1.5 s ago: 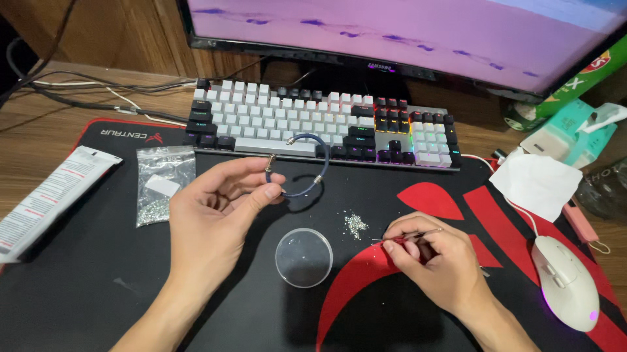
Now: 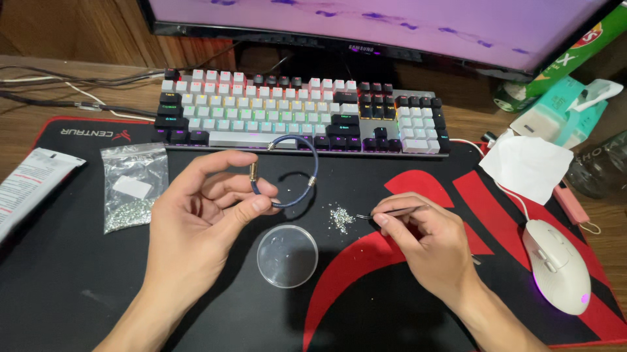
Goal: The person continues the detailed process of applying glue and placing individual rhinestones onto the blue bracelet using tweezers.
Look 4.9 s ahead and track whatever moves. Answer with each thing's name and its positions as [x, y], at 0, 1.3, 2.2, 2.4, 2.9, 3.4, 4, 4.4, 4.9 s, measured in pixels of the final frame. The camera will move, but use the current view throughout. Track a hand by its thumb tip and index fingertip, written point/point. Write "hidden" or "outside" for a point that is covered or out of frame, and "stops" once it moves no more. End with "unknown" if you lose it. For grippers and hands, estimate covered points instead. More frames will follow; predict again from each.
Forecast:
metal tweezers: [394, 212] [391, 215] [424, 204] [388, 189] [313, 228] stops
right hand: [380, 216]/[379, 221] [376, 220]/[378, 226] [400, 199]/[394, 224] [367, 187]/[361, 203] [296, 234]/[292, 235] stops

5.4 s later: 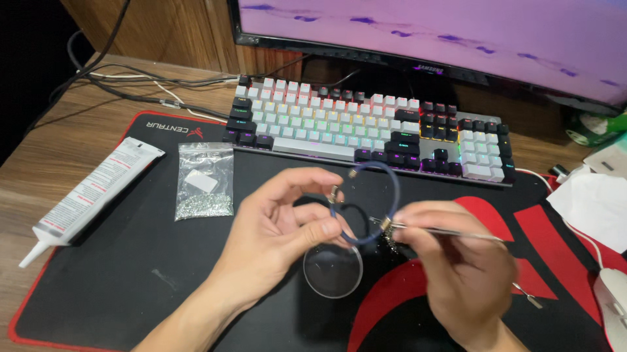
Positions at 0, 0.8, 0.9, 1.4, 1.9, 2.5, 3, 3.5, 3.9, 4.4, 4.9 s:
blue cord bracelet with gold clasp: [366, 203] [390, 243] [390, 243] [389, 243] [388, 242] [389, 247] stops
metal tweezers: [436, 231] [432, 274] [430, 275] [430, 275] [427, 278] [426, 284] stops
left hand: [339, 227]/[338, 183] [358, 263]/[367, 216] [359, 263]/[365, 217] [359, 263]/[367, 218] [358, 264]/[366, 219] [358, 265]/[368, 221] [357, 264]/[368, 220] [359, 268]/[369, 224] stops
right hand: [409, 221]/[400, 234] [405, 256]/[404, 256] [401, 257]/[404, 256] [400, 253]/[399, 254] [401, 260]/[394, 256] [399, 265]/[400, 262] [399, 260]/[399, 262] [399, 265]/[403, 271] [401, 268]/[401, 270] [405, 266]/[403, 267] [398, 270]/[399, 270]

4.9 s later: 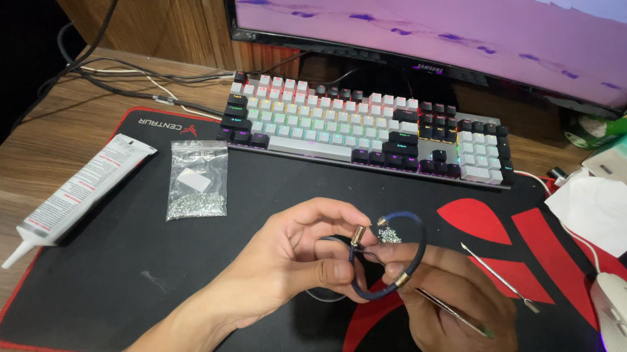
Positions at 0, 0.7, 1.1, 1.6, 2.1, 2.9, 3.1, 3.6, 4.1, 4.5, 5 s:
blue cord bracelet with gold clasp: [388, 255] [391, 256] [393, 257] [394, 258] [394, 257] [386, 241] [387, 244] [384, 247] [385, 246] [386, 246] [375, 243]
metal tweezers: [424, 293] [425, 290] [425, 294] [424, 292] [424, 290] [471, 279] [438, 287] [425, 283] [423, 281] [425, 285] [426, 291]
left hand: [355, 274]/[365, 226] [356, 274]/[366, 226] [358, 276]/[366, 228] [358, 278]/[366, 229] [357, 277]/[367, 227] [363, 269]/[364, 221] [363, 274]/[366, 225] [365, 281]/[369, 233] [365, 281]/[368, 236] [365, 280]/[369, 230] [369, 285]/[364, 234]
right hand: [394, 276]/[395, 276] [398, 272]/[393, 268] [396, 273]/[390, 269] [397, 272]/[390, 269] [394, 268]/[389, 269] [456, 259]/[445, 272] [397, 267]/[402, 265] [390, 267]/[397, 264] [390, 270]/[395, 262] [390, 267]/[397, 266] [388, 272]/[395, 269]

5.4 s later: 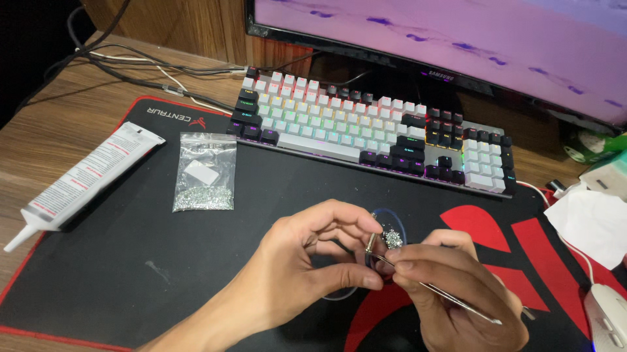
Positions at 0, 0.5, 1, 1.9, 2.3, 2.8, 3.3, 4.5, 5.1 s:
blue cord bracelet with gold clasp: [385, 242] [385, 238] [369, 255] [366, 253] [367, 256] [371, 260] [370, 260] [389, 220] [399, 224]
metal tweezers: [434, 288] [436, 293] [443, 292] [436, 295] [443, 286] [448, 282] [443, 273] [456, 240] [458, 247]
left hand: [380, 283]/[377, 237] [381, 282]/[376, 237] [383, 285]/[377, 244] [379, 276]/[374, 246] [382, 287]/[377, 249] [384, 297]/[379, 244] [383, 300]/[377, 247] [360, 248]/[358, 224] [354, 231]/[365, 210]
right hand: [398, 273]/[403, 267] [400, 277]/[409, 273] [409, 276]/[409, 276] [405, 279]/[400, 275] [410, 268]/[408, 272] [419, 272]/[414, 271] [416, 268]/[410, 270] [443, 245]/[431, 237] [436, 255]/[424, 245]

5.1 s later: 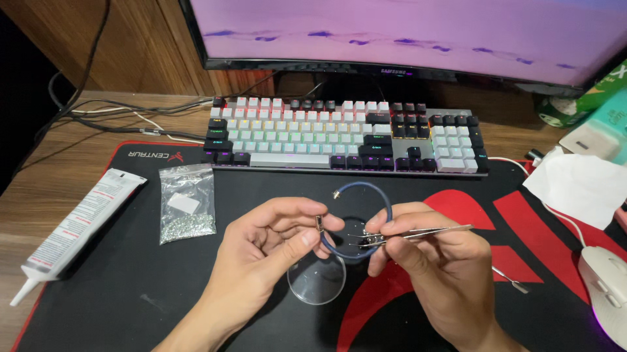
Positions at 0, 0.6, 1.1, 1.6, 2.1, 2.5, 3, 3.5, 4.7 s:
blue cord bracelet with gold clasp: [358, 221] [360, 226] [336, 267] [335, 258] [337, 242] [288, 223] [277, 223] [275, 236] [270, 237]
metal tweezers: [415, 233] [412, 258] [314, 309] [316, 302] [328, 309] [417, 241] [423, 236] [427, 246] [439, 255]
left hand: [316, 235]/[325, 213] [329, 251]/[332, 212] [328, 246]/[322, 214] [326, 248]/[327, 208] [322, 248]/[327, 199] [306, 244]/[316, 192] [292, 249]/[305, 195] [288, 257]/[309, 209] [285, 255]/[306, 207]
right hand: [395, 245]/[385, 236] [386, 263]/[381, 252] [336, 344]/[325, 330] [346, 335]/[328, 320] [346, 343]/[332, 325] [390, 239]/[382, 234] [399, 238]/[397, 233] [409, 249]/[411, 251] [420, 256]/[422, 257]

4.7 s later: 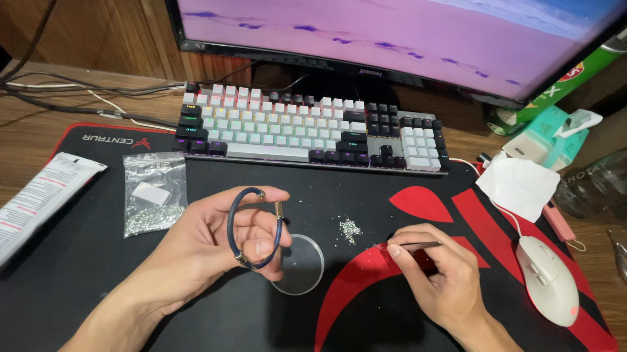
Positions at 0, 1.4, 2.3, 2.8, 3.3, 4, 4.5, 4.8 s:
blue cord bracelet with gold clasp: [255, 228] [263, 236] [265, 238] stops
metal tweezers: [409, 245] [393, 238] [372, 250] [404, 246] [404, 243] [413, 241] [417, 238] [429, 229]
left hand: [272, 245]/[290, 199] [279, 251]/[296, 206] [278, 253]/[298, 209] [279, 252]/[297, 209] [279, 255]/[299, 209] stops
right hand: [392, 247]/[394, 247] [376, 241]/[378, 248] [379, 262]/[374, 257] [393, 247]/[382, 260] [395, 243]/[386, 249] [401, 244]/[392, 249] [403, 241]/[395, 241] [414, 234]/[404, 234]

